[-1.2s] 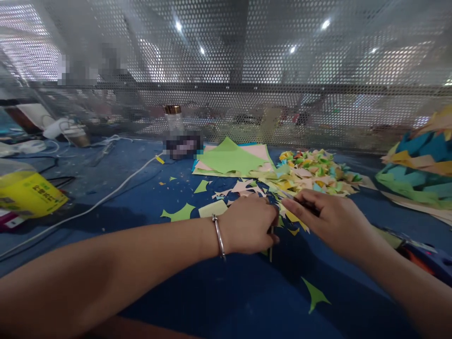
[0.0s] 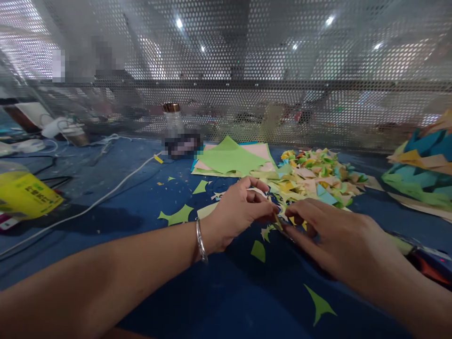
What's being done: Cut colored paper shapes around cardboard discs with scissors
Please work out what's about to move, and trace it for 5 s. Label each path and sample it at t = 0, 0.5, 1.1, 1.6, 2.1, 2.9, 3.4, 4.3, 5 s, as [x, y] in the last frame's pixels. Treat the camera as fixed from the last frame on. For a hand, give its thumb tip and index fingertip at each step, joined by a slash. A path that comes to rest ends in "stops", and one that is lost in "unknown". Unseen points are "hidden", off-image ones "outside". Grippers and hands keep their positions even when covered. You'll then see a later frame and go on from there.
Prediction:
dark-handled scissors: [291, 235] [293, 240] [304, 249] stops
thin pale paper strip: [280, 216] [277, 214] [279, 209] [283, 213] [283, 214] [280, 212] [284, 215] [277, 205] [263, 201]
left hand: [281, 209]/[268, 192] [285, 212]/[268, 193] [283, 221]/[284, 190] [287, 225]/[288, 193] [289, 229]/[281, 197] [287, 226]/[276, 201] [287, 224]/[278, 207] [281, 209]/[273, 195] [270, 206]/[263, 206]
right hand: [287, 223]/[290, 225] [287, 225]/[279, 230] [283, 216]/[283, 221] [286, 213]/[287, 218] [287, 212]/[289, 214] [282, 211]/[284, 217] [287, 207]/[287, 217] [282, 215]/[281, 214] [275, 237]/[266, 243]

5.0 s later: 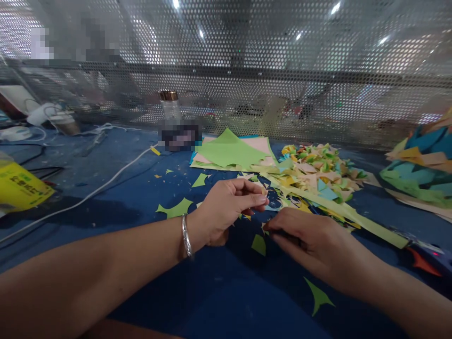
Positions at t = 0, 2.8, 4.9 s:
thin pale paper strip: [266, 196] [276, 193] [265, 191]
blue hot glue gun: [429, 257] [308, 200] [296, 193]
left hand: [272, 201]/[265, 200] [273, 199]/[274, 191] [271, 203]/[265, 196]
right hand: [276, 232]/[266, 237] [318, 210]/[319, 207] [318, 195]/[322, 204]

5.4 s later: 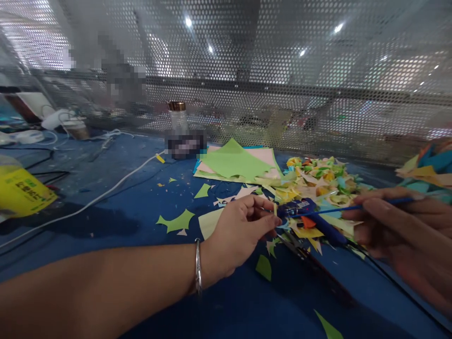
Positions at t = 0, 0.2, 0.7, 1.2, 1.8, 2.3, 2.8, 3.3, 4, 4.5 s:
thin pale paper strip: [275, 211] [279, 218] [291, 233] [295, 243] [290, 242] [285, 244] stops
thin blue paintbrush: [357, 207] [335, 210] [338, 212] [346, 216] [347, 224] [348, 238] [350, 241] [356, 242] [361, 255] [359, 255]
left hand: [283, 221]/[274, 212] [288, 224]/[278, 213] [289, 220]/[283, 221] [305, 229]/[286, 237] [292, 232]/[284, 237] [293, 235]/[284, 243] [313, 252]/[284, 235] [292, 230]/[283, 216] [310, 255]/[280, 232] [303, 258]/[274, 232]
right hand: [358, 203]/[352, 208] [337, 206]/[329, 220] [337, 209]/[332, 236] [341, 213]/[331, 229] [328, 221]/[324, 244] [315, 234]/[321, 262] [311, 239]/[321, 264] [316, 240]/[329, 267] [316, 246]/[326, 269] [312, 252]/[318, 267]

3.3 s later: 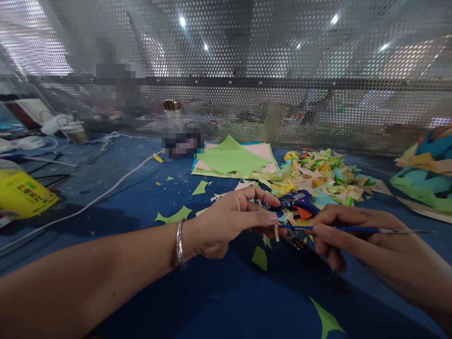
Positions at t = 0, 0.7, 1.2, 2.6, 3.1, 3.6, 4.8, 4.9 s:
thin pale paper strip: [277, 232] [278, 237] [278, 234] [267, 205] [270, 211] [269, 212] [275, 214] [275, 214]
thin blue paintbrush: [346, 229] [349, 240] [348, 241] [355, 224] [354, 228] [353, 228] [352, 245] [352, 246]
left hand: [284, 220]/[276, 207] [300, 243]/[274, 223] [294, 246]/[268, 223] [274, 211]/[260, 187] [279, 217]/[264, 190] [278, 215]/[265, 190] [281, 219]/[258, 190] [281, 219]/[258, 191]
right hand: [308, 228]/[321, 254] [307, 234]/[318, 257] [305, 241]/[311, 255] [330, 214]/[344, 248] [319, 217]/[338, 252] [319, 219]/[341, 255] unknown

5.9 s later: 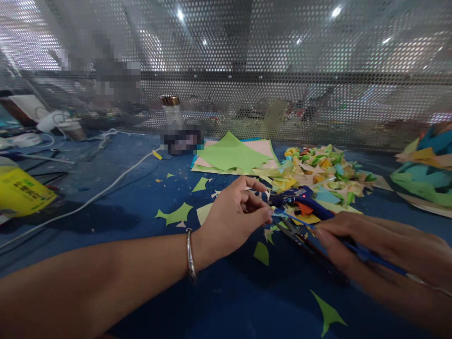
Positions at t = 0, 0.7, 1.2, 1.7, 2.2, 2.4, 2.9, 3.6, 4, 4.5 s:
thin pale paper strip: [273, 210] [269, 204] [270, 211] [287, 228] [289, 231] [293, 228] hidden hidden hidden hidden
thin blue paintbrush: [355, 249] [361, 260] [299, 302] stops
small green fan-shaped paper piece: [261, 253] [261, 253] [261, 253] [261, 253] [261, 253] [261, 253] [262, 253] [284, 228] [285, 233] [284, 229]
left hand: [276, 214]/[266, 194] [271, 208]/[264, 207] [272, 205]/[266, 213] [288, 231]/[282, 232] [288, 229]/[280, 228] [274, 228]/[273, 227] [261, 266]/[262, 257] [274, 232]/[288, 229] [284, 244]/[289, 234] [284, 240]/[286, 229]
right hand: [321, 235]/[315, 243] [317, 236]/[316, 253] [298, 245]/[291, 253] [300, 229]/[287, 234] [303, 229]/[293, 236] [301, 229]/[297, 240] [302, 233]/[298, 242] [298, 233]/[296, 244] [291, 235]/[289, 245] [288, 240]/[286, 245]

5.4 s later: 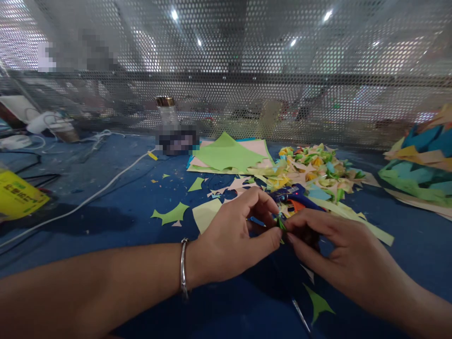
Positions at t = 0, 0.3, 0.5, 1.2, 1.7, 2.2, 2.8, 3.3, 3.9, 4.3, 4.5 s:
small green fan-shaped paper piece: [281, 225] [282, 227] [280, 226] [282, 237] [283, 237] [283, 236] [284, 233] [278, 229] [279, 233] [280, 236] [282, 236]
left hand: [283, 237]/[276, 219] [281, 239]/[279, 223] [289, 243]/[280, 225] [281, 250]/[279, 239] [279, 245]/[279, 238] [281, 243]/[279, 242] [290, 248]/[279, 235] [301, 255]/[278, 222] [280, 249]/[277, 222] [275, 245]/[279, 231] [275, 243]/[280, 230]
right hand: [291, 233]/[286, 244] [293, 234]/[290, 247] [295, 236]/[290, 249] [291, 240]/[294, 257] [293, 239]/[294, 254] [292, 239]/[291, 254] [288, 241]/[287, 253] [288, 243]/[278, 247] [286, 240]/[278, 245] [288, 244]/[287, 253] [292, 243]/[286, 252]

